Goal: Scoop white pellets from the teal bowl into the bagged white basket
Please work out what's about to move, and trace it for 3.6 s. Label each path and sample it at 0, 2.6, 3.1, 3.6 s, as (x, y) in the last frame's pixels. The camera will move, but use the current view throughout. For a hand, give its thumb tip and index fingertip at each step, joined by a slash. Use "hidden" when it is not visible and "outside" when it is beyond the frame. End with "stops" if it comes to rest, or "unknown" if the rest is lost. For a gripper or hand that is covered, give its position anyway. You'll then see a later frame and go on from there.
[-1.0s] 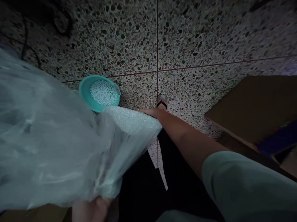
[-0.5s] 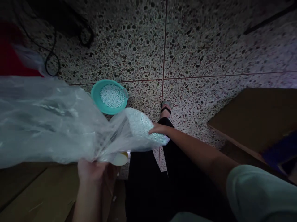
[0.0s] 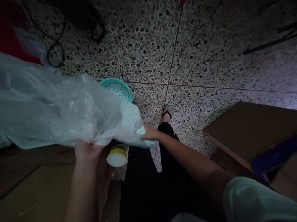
clear plastic bag with white pellets: (84, 114) (121, 103) (118, 101) (118, 102)
left hand: (85, 127)/(91, 117) (114, 98)/(113, 102) (113, 95)/(103, 93) (116, 83)/(116, 79)
right hand: (142, 138)/(139, 135) (137, 126)/(138, 125) (134, 127)/(135, 126) (134, 128)/(135, 127)

